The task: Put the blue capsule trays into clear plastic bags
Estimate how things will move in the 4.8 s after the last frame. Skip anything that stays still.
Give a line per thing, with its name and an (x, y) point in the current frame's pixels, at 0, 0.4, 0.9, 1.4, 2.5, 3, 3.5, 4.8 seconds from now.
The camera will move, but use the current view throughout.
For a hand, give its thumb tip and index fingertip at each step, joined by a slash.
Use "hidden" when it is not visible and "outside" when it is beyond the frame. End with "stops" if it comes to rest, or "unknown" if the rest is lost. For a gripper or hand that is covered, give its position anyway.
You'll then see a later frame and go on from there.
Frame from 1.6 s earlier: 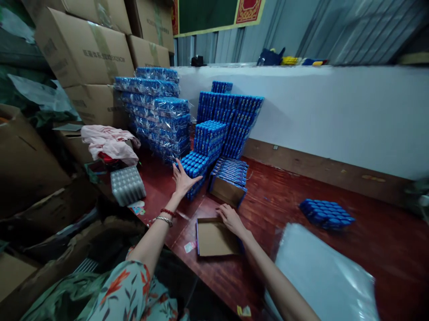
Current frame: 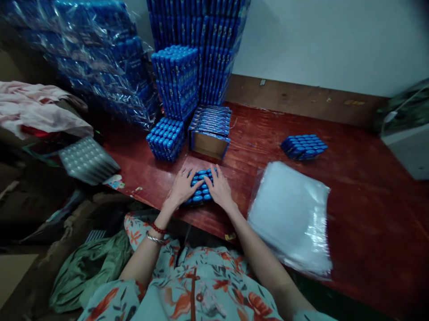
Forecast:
blue cardboard display box: (200, 193) (209, 205) (214, 204) (214, 204) (214, 204) (214, 204) (214, 204) (210, 227)
blue capsule tray: (200, 186) (208, 198) (213, 198) (213, 198) (213, 198) (213, 198) (213, 198) (211, 222)
clear plastic bag: (292, 216) (292, 216) (292, 216) (290, 213) (287, 212) (296, 214) (286, 211) (221, 171)
left hand: (200, 179)/(196, 167) (202, 203)/(195, 189) (199, 241)/(193, 249) (140, 222)/(141, 211) (244, 227)/(253, 204) (273, 204)/(280, 201) (267, 196)/(263, 194) (197, 192)/(198, 194)
right hand: (206, 176)/(210, 163) (231, 176)/(227, 174) (278, 223)/(278, 229) (288, 212)/(290, 220) (277, 210)/(276, 218) (289, 212)/(286, 219) (273, 196)/(267, 197) (228, 197)/(227, 199)

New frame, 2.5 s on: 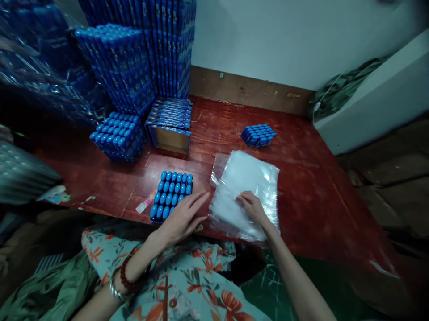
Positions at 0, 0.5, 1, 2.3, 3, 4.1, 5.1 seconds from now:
blue cardboard display box: (171, 201) (171, 201) (171, 201) (178, 224) (175, 232) (179, 230) (150, 192)
blue capsule tray: (172, 195) (172, 195) (172, 195) (179, 219) (175, 228) (178, 226) (150, 176)
clear plastic bag: (243, 196) (245, 196) (236, 196) (183, 166) (170, 184) (172, 219) (134, 177)
left hand: (204, 217)/(210, 195) (230, 191)/(236, 187) (223, 185)/(220, 183) (161, 191)/(163, 193) (151, 208)/(155, 208) (146, 278)/(149, 280) (103, 148)/(114, 153)
right hand: (237, 195)/(237, 203) (243, 196)/(243, 202) (229, 184)/(224, 185) (193, 191)/(192, 193) (189, 200)/(190, 195) unknown

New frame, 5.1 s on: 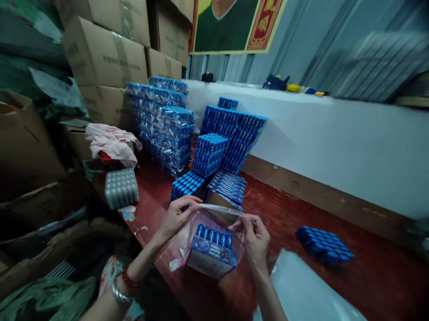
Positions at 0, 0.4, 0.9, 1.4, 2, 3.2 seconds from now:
blue cardboard display box: (212, 256) (209, 256) (206, 254) (204, 254) (205, 254) (208, 245)
blue capsule tray: (214, 239) (212, 234) (206, 231) (205, 230) (207, 231) (210, 236)
left hand: (200, 205)/(201, 210) (201, 195)/(207, 201) (196, 194)/(197, 187) (194, 196)/(181, 180) (191, 196)/(179, 182) (223, 285)/(240, 274)
right hand: (245, 217)/(241, 222) (247, 207)/(253, 203) (208, 201)/(206, 190) (200, 201)/(194, 196) (346, 207)/(354, 205) (224, 214)/(228, 213)

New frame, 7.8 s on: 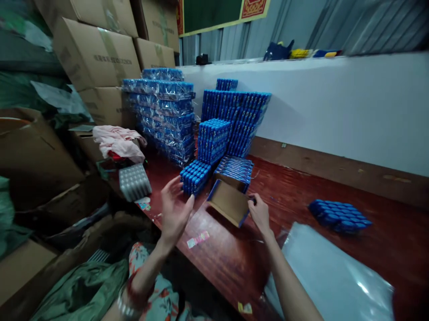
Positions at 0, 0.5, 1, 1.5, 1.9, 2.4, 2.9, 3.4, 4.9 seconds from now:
blue cardboard display box: (229, 202) (211, 217) (206, 221) (203, 237) (206, 233) (213, 247) (218, 249) (218, 249) (213, 274)
blue capsule tray: (195, 171) (197, 172) (202, 210) (205, 228) (207, 223) (215, 238) (219, 241) (219, 241) (214, 268)
clear plastic bag: (332, 278) (332, 278) (332, 278) (332, 278) (332, 278) (328, 291) (343, 292) (343, 286) (215, 209)
left hand: (192, 196)/(172, 180) (202, 185)/(181, 170) (206, 227)/(180, 209) (187, 229)/(176, 213) (208, 220)/(205, 206) (217, 231)/(209, 216) (277, 275)/(294, 260) (273, 241)/(272, 246) (200, 229)/(204, 230)
right hand: (250, 201)/(247, 198) (220, 229)/(223, 221) (207, 231)/(212, 218) (229, 238)/(227, 229) (208, 222)/(212, 209) (301, 307)/(303, 311) (298, 272)/(294, 281) (295, 253)/(283, 248) (234, 236)/(230, 235)

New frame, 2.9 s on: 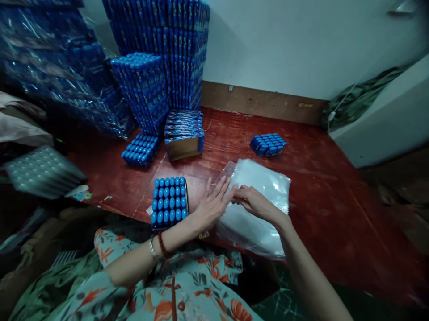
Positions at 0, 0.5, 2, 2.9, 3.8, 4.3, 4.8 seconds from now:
blue cardboard display box: (170, 208) (170, 208) (167, 230) (170, 236) (176, 234) (167, 218) (128, 196)
blue capsule tray: (170, 201) (170, 201) (167, 226) (170, 230) (175, 230) (165, 210) (132, 183)
clear plastic bag: (253, 205) (250, 204) (145, 175) (152, 188) (171, 218) (145, 214) (69, 193)
left hand: (222, 205)/(233, 190) (216, 182)/(216, 186) (155, 196)/(161, 195) (156, 212)/(158, 209) unknown
right hand: (236, 197)/(234, 204) (233, 184)/(225, 184) (188, 190)/(186, 189) (196, 208)/(196, 202) (209, 268)/(205, 269) (195, 229)/(199, 237) (192, 155)/(194, 158)

